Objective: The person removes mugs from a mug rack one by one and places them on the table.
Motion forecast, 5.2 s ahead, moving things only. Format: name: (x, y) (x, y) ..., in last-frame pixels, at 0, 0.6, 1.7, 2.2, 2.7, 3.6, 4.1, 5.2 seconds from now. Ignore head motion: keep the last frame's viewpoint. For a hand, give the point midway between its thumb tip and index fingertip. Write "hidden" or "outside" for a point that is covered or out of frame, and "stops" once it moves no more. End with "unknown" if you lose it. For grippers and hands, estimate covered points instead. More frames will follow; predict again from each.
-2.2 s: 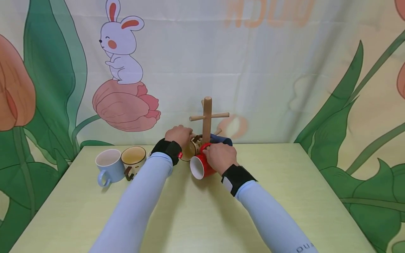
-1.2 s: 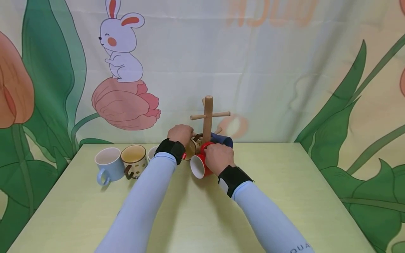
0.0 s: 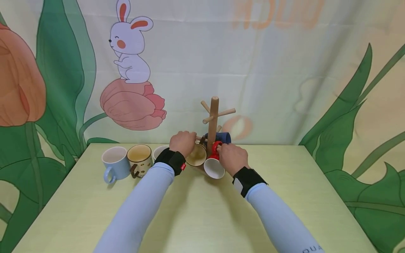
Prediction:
red mug: (215, 164) (215, 164) (216, 164) (214, 164) (213, 163) (210, 162) (211, 161) (225, 166)
left hand: (191, 139) (191, 138) (191, 166) (190, 175) (191, 178) stops
right hand: (215, 150) (218, 152) (215, 161) (212, 162) (211, 162) (208, 162) (207, 161) (217, 160)

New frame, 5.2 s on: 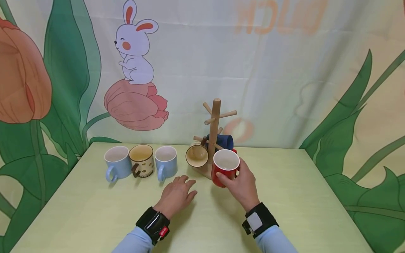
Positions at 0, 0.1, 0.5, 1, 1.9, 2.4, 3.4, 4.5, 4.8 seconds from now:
red mug: (225, 167) (226, 169) (224, 176) (217, 187) (216, 208) (218, 208) (215, 195) (173, 176) (159, 177)
left hand: (192, 180) (192, 180) (192, 179) (195, 176) (202, 190) (198, 196) (197, 192) (164, 180) (150, 182)
right hand: (218, 161) (219, 162) (218, 166) (211, 175) (208, 192) (210, 190) (215, 176) (223, 181) (223, 181)

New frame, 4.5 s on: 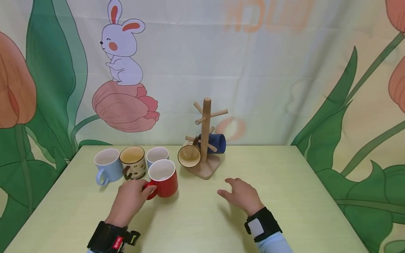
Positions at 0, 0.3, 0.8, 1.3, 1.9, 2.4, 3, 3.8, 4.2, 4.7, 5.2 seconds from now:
red mug: (163, 178) (149, 179) (119, 191) (103, 193) (100, 192) stops
left hand: (156, 182) (142, 184) (116, 196) (102, 199) (100, 200) (100, 195) (133, 171) (170, 155) (178, 145) (185, 135) (188, 138)
right hand: (216, 180) (216, 180) (216, 180) (216, 180) (215, 181) (215, 181) (215, 180) (215, 175) (215, 165) (211, 154) (207, 151)

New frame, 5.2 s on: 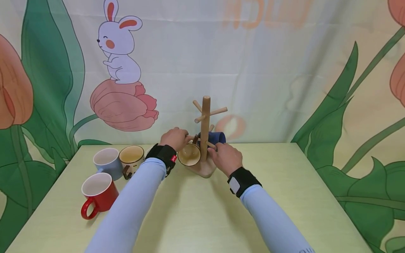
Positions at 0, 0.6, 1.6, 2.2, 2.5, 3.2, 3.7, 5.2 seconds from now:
cream spotted mug with brown handle: (189, 154) (190, 154) (199, 161) (204, 162) (207, 163) (210, 163) (209, 164) (196, 165)
dark blue mug: (216, 139) (217, 138) (210, 140) (200, 140) (199, 139) stops
left hand: (188, 137) (187, 137) (189, 144) (192, 146) (194, 148) (200, 150) (198, 151) (184, 145)
right hand: (207, 149) (208, 148) (214, 144) (215, 140) (215, 139) (216, 136) (210, 140) (198, 151)

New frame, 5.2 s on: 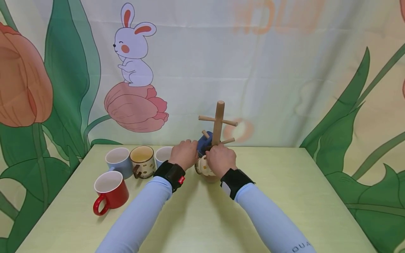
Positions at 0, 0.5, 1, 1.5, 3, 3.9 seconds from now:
cream spotted mug with brown handle: (204, 167) (207, 168) (211, 169) (215, 167) (225, 161) (227, 161)
dark blue mug: (205, 142) (206, 144) (205, 148) (204, 151) (200, 155) (200, 155)
left hand: (192, 147) (196, 141) (198, 138) (196, 139) (195, 154) (194, 183)
right hand: (206, 153) (210, 154) (213, 153) (218, 152) (234, 152) (221, 156)

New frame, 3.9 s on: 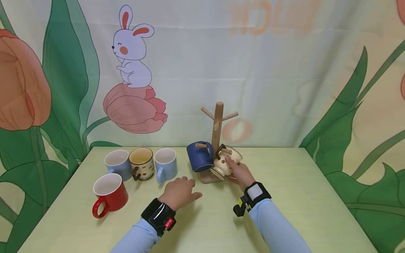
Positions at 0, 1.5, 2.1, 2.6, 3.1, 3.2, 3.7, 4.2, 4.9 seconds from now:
cream spotted mug with brown handle: (227, 162) (237, 164) (235, 173) (223, 176) (215, 179) (215, 179) (214, 179) (199, 181) (162, 186)
left hand: (193, 185) (193, 187) (196, 182) (203, 177) (203, 186) (203, 186) (201, 182) (187, 181) (156, 187)
right hand: (221, 157) (230, 157) (229, 164) (219, 168) (213, 173) (212, 174) (211, 173) (221, 182) (223, 186)

